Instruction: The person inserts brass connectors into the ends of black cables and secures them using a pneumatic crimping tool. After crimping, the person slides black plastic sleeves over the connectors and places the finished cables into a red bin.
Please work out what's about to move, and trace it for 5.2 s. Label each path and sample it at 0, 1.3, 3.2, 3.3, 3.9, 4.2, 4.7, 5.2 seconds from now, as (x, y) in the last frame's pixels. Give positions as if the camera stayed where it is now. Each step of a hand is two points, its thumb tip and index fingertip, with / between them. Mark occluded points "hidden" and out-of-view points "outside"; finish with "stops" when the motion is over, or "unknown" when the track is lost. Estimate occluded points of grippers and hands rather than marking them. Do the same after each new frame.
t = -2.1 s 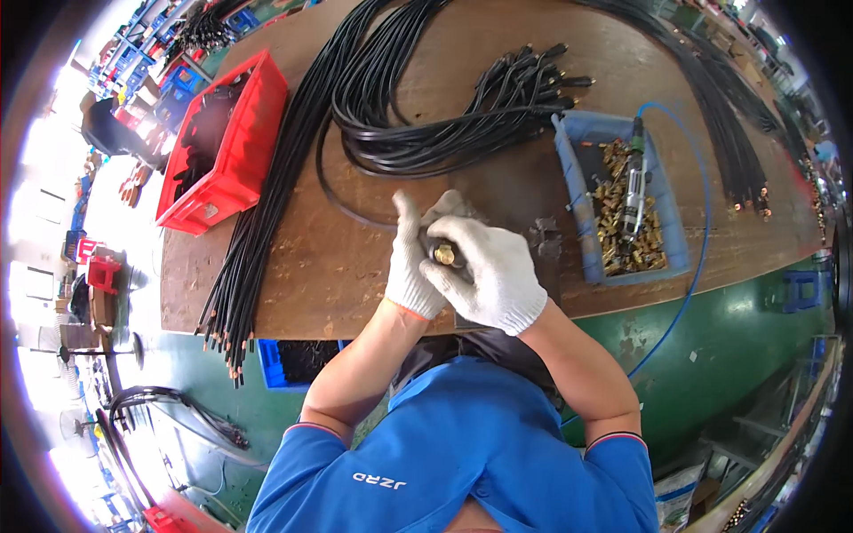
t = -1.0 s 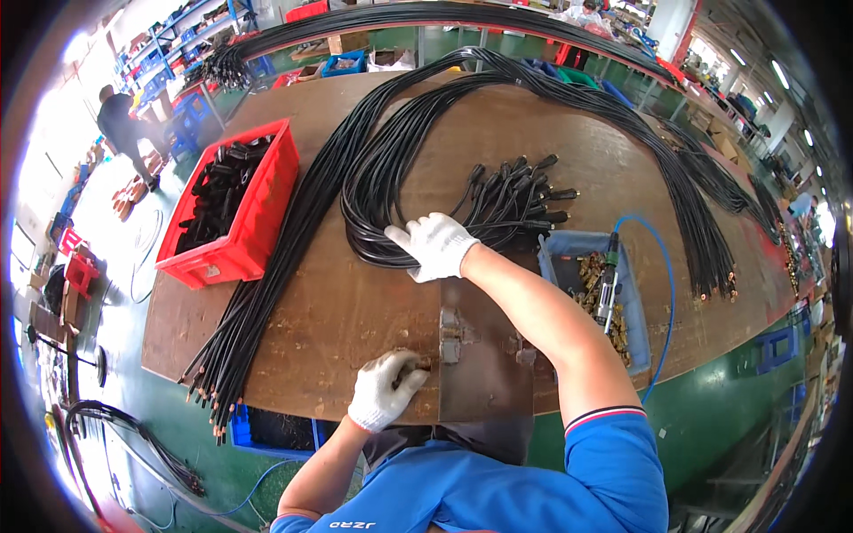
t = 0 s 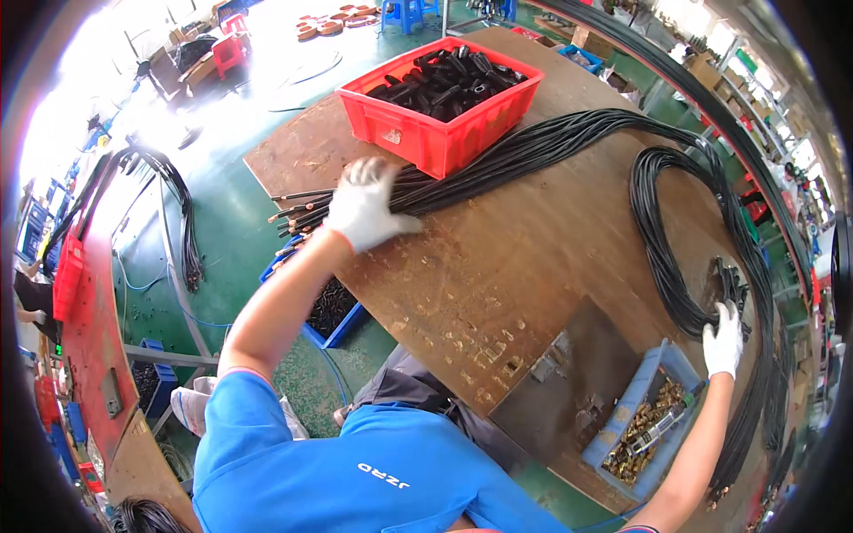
looped bundle of black cables with sleeved brass ends: (673, 293) (660, 257) stops
large bundle of copper-tipped black cables: (433, 189) (445, 268) (474, 214) stops
left hand: (413, 221)/(393, 166) (436, 283)/(409, 263) (451, 318)/(452, 276) stops
right hand: (712, 329)/(721, 305) (450, 231)/(472, 207) (497, 124)/(495, 100) (488, 126)/(484, 104) (474, 129)/(471, 105) (471, 131)/(473, 109) (459, 118)/(449, 103) (467, 112)/(465, 97)

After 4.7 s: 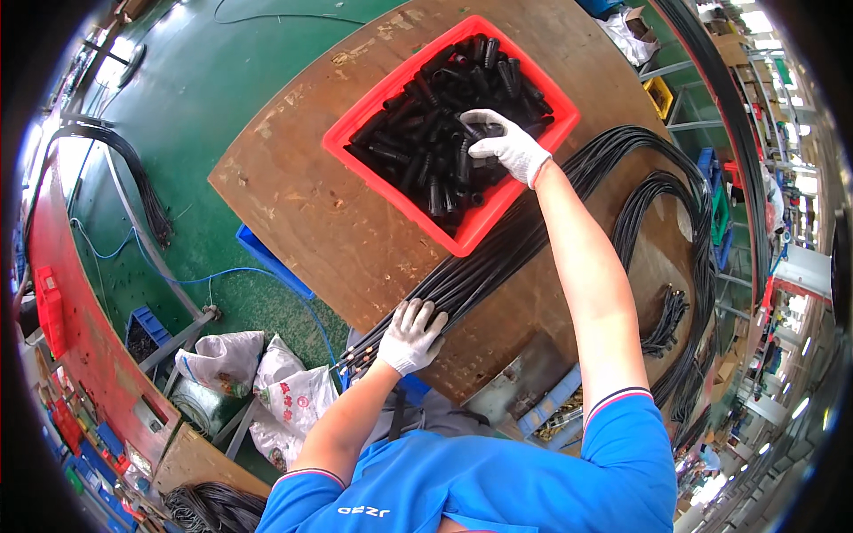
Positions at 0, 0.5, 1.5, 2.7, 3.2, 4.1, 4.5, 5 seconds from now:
handful of black plastic sleeves: (482, 131) (484, 130) (453, 128) (446, 135) (536, 182) (508, 388) (496, 392) (498, 384)
left hand: (439, 343)/(444, 315) (441, 342)/(445, 315) (441, 343)/(445, 317) (442, 343)/(446, 318) (436, 334)/(441, 309) (449, 306)/(436, 270) (440, 309)/(438, 286) (458, 292)/(447, 259)
right hand: (471, 153)/(461, 120) (481, 138)/(480, 101) (451, 145)/(441, 113) (444, 143)/(436, 128) (541, 166)/(541, 158) (511, 381)/(509, 375) (501, 385)/(501, 378) (503, 379)/(501, 371)

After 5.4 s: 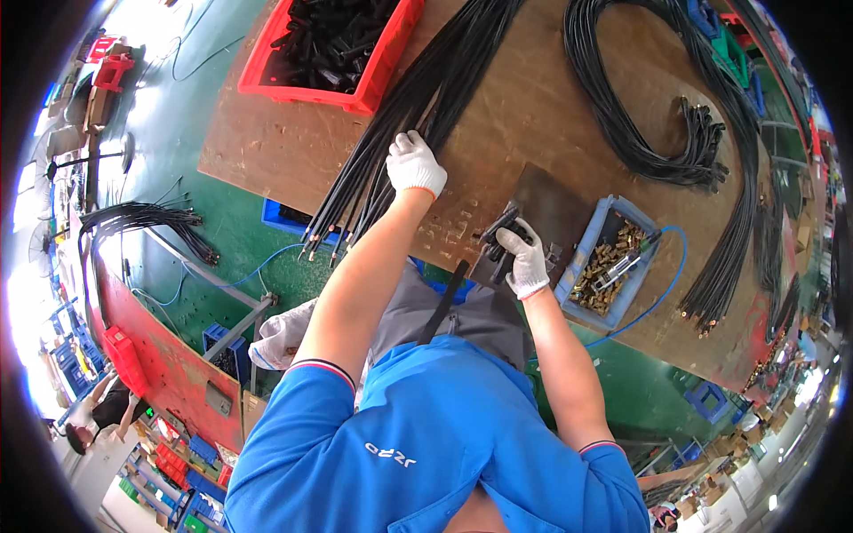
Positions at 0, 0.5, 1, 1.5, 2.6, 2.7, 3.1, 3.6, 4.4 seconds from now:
small bunch of copper-tipped black cables: (426, 144) (418, 181) (425, 177) (375, 195) (399, 207) (398, 207) (400, 207) (405, 205) (398, 199)
handful of black plastic sleeves: (500, 239) (490, 239) (477, 235) (467, 231) (425, 335) (425, 335) (427, 338) (427, 323) (448, 218)
left hand: (427, 163)/(410, 139) (420, 226)/(391, 205) (418, 210)/(403, 201) (385, 201)/(389, 199) (414, 217)/(413, 218) (414, 218)/(414, 218) (414, 220)/(413, 218) (416, 223)/(412, 226) (409, 215)/(404, 220)
right hand: (500, 231)/(499, 225) (488, 228)/(486, 223) (476, 225)/(474, 220) (456, 232)/(452, 219) (414, 345)/(408, 328) (415, 346)/(408, 329) (414, 349)/(407, 333) (414, 324)/(407, 311) (446, 191)/(444, 191)

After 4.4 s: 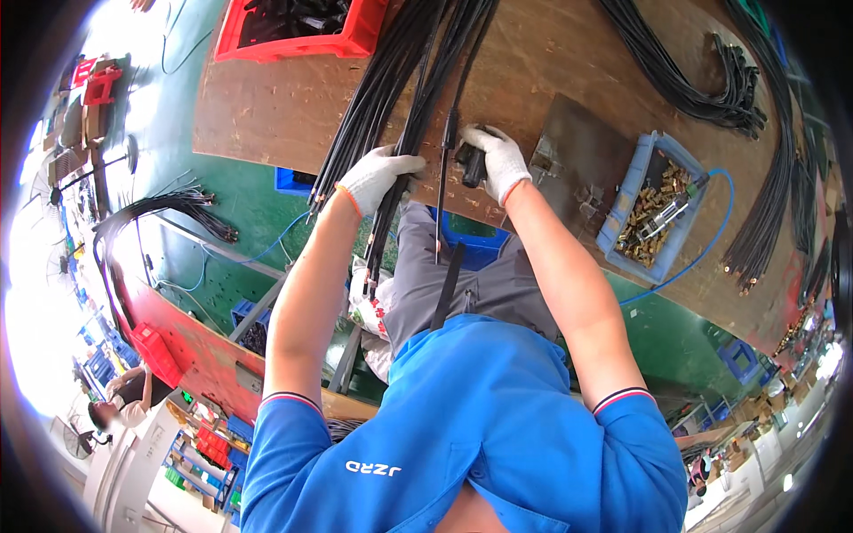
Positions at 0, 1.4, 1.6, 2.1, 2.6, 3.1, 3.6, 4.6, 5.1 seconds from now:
small bunch of copper-tipped black cables: (411, 144) (434, 156) (435, 158) (438, 162) (442, 161) (431, 154) (430, 155) (441, 166) (442, 166)
handful of black plastic sleeves: (471, 161) (456, 272) (458, 286) (459, 298) (468, 253) (468, 157) (473, 196) (472, 316) (471, 317)
left hand: (424, 161)/(419, 167) (448, 176)/(448, 178) (455, 175)/(454, 177) (458, 177)/(454, 177) (461, 181)/(457, 178) (450, 179)/(445, 176) (440, 175)/(441, 173) (457, 173)/(456, 170) (457, 176)/(455, 174)
right hand: (465, 131)/(463, 131) (441, 286)/(445, 261) (445, 305)/(445, 278) (447, 317)/(450, 289) (447, 259)/(448, 246) (455, 130)/(466, 134) (459, 195)/(462, 184) (465, 337)/(457, 309) (461, 333)/(453, 317)

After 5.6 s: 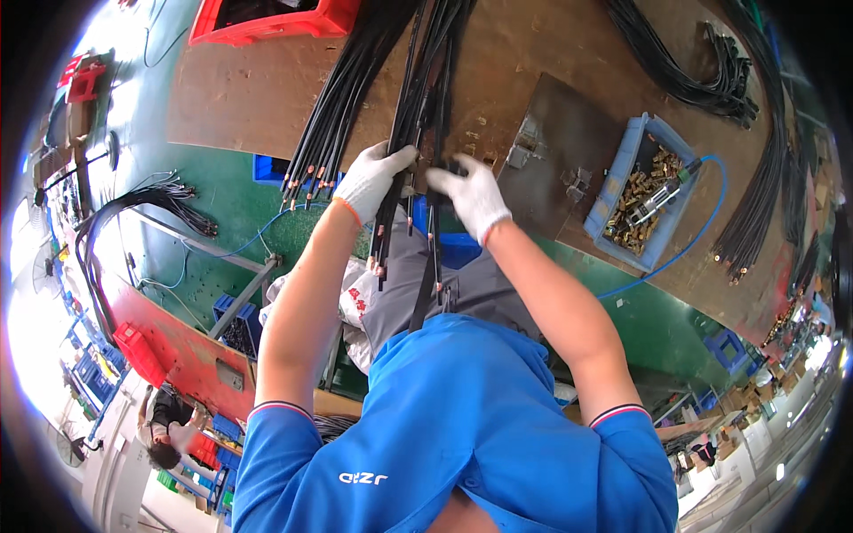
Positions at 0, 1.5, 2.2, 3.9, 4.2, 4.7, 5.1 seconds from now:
handful of black plastic sleeves: (448, 175) (449, 303) (425, 144) (443, 258) (435, 197) hidden hidden
left hand: (415, 149)/(418, 155) (426, 155)/(428, 152) (401, 142)/(409, 147) (432, 158)/(428, 162) (430, 153)/(424, 163) (395, 153)/(391, 159) (405, 148)/(401, 156)
right hand: (430, 174)/(434, 167) (440, 325)/(433, 301) (414, 139)/(417, 140) (431, 272)/(428, 246) (422, 202)/(424, 182) (455, 101)/(454, 95) outside

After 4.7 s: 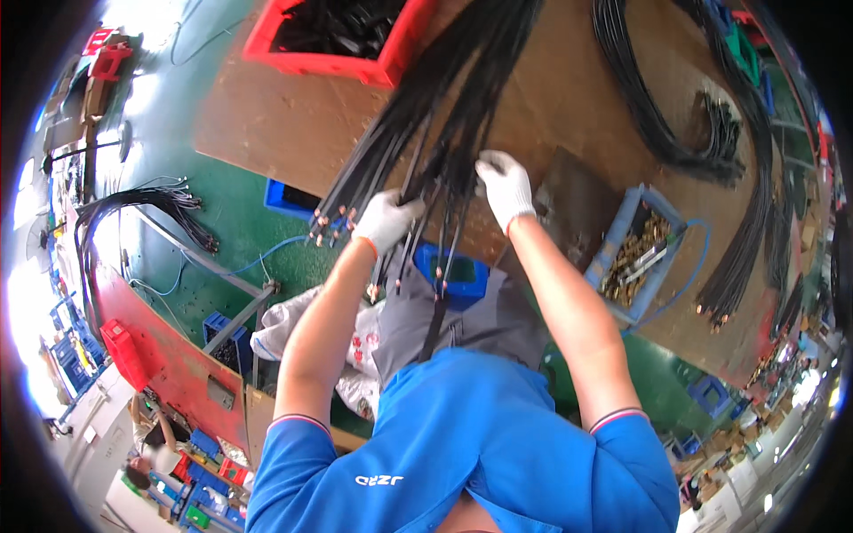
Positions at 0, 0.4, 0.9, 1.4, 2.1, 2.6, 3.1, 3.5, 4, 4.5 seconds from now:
small bunch of copper-tipped black cables: (426, 187) (433, 178) (440, 181) (439, 180) (438, 178) (427, 182) (448, 195) (447, 195) (449, 195) (441, 191)
handful of black plastic sleeves: hidden hidden hidden (359, 31) (361, 1) (500, 178) (482, 311) (475, 339) (479, 329) (465, 277)
left hand: (422, 205)/(415, 209) (429, 202)/(423, 207) (435, 205)/(429, 209) (438, 205)/(431, 208) (437, 205)/(430, 207) (425, 199)/(431, 205) (460, 213)/(460, 219) (464, 211)/(461, 218) (467, 214)/(460, 219) (448, 209)/(443, 221)
right hand: (479, 163)/(478, 157) (412, 37)/(424, 2) (355, 40)/(364, 7) (360, 45)/(357, 24) (344, 10)/(349, 2) (488, 157)/(483, 156) (470, 326)/(469, 303) (469, 360)/(465, 329) (462, 334)/(465, 332) (445, 269)/(443, 269)

